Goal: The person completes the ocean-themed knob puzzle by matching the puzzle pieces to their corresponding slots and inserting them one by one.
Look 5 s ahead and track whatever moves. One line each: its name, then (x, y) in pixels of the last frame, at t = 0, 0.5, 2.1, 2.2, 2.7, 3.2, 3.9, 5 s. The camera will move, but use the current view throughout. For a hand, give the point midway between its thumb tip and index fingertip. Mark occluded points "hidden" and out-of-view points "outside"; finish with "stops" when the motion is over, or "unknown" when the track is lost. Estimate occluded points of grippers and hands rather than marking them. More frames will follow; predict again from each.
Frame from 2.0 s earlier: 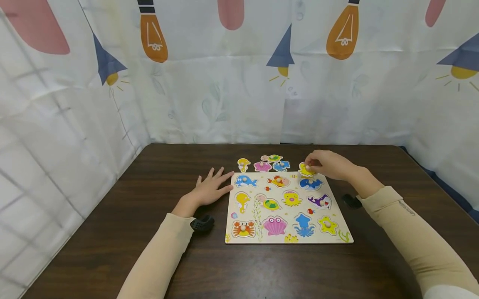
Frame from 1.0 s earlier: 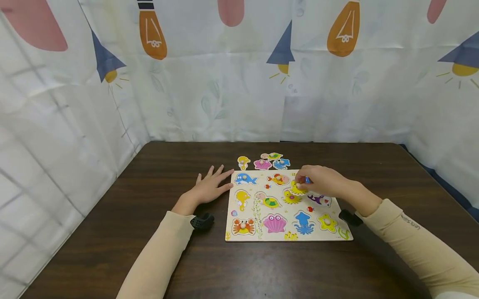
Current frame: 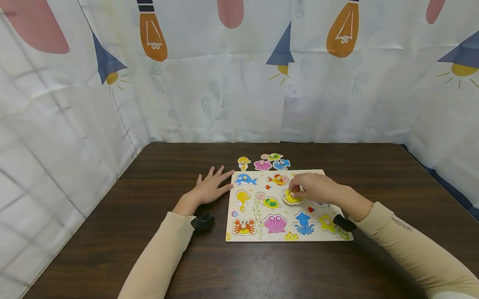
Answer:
right hand: (285, 198) (285, 200) (284, 199) (284, 199) (283, 198) (289, 174) (279, 160) (274, 164)

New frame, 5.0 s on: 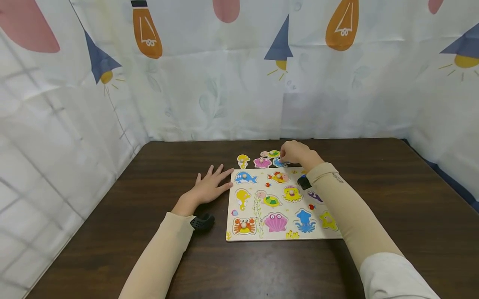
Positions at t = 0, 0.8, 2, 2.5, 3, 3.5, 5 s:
blue squid puzzle piece: (281, 162) (285, 158) (290, 181) (296, 197) (302, 211) (305, 220) (305, 221)
right hand: (274, 161) (279, 156) (284, 182) (290, 199) (295, 211) (297, 220) (298, 223)

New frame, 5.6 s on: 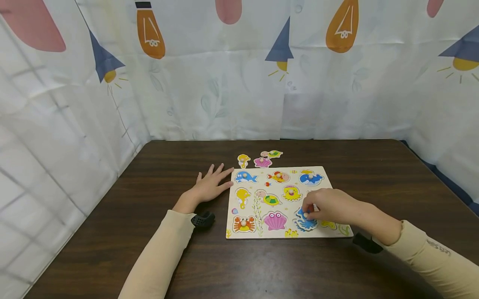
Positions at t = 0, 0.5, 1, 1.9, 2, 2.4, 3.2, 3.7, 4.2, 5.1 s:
right hand: (298, 221) (297, 221) (297, 221) (297, 222) (297, 222) (297, 222) (297, 223) (298, 218) (294, 180) (258, 154)

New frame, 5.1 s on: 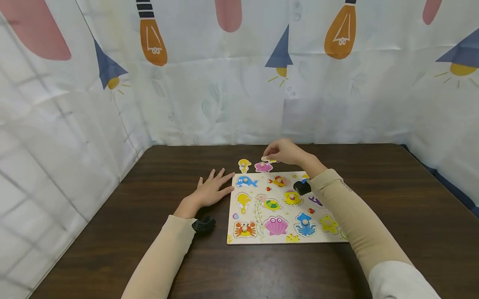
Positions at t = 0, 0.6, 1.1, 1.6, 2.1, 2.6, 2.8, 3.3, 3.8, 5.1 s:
pink shell puzzle piece: (263, 167) (263, 167) (261, 167) (261, 167) (260, 164) (262, 168) (263, 174) (270, 185) (273, 202) (275, 226)
right hand: (259, 158) (254, 165) (253, 166) (253, 166) (254, 162) (257, 169) (258, 174) (263, 188) (266, 206) (267, 229)

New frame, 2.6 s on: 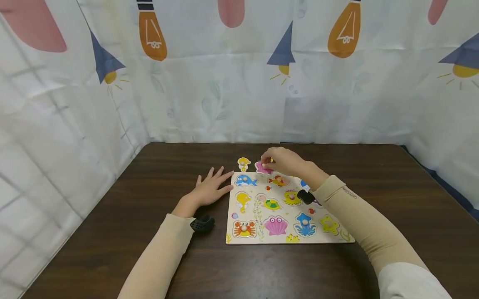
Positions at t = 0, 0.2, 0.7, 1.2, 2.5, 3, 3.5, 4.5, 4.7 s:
pink shell puzzle piece: (263, 168) (265, 173) (271, 185) (274, 202) (276, 226) stops
right hand: (257, 168) (259, 173) (264, 187) (267, 206) (268, 230) (267, 229) (266, 229) (267, 216) (263, 200)

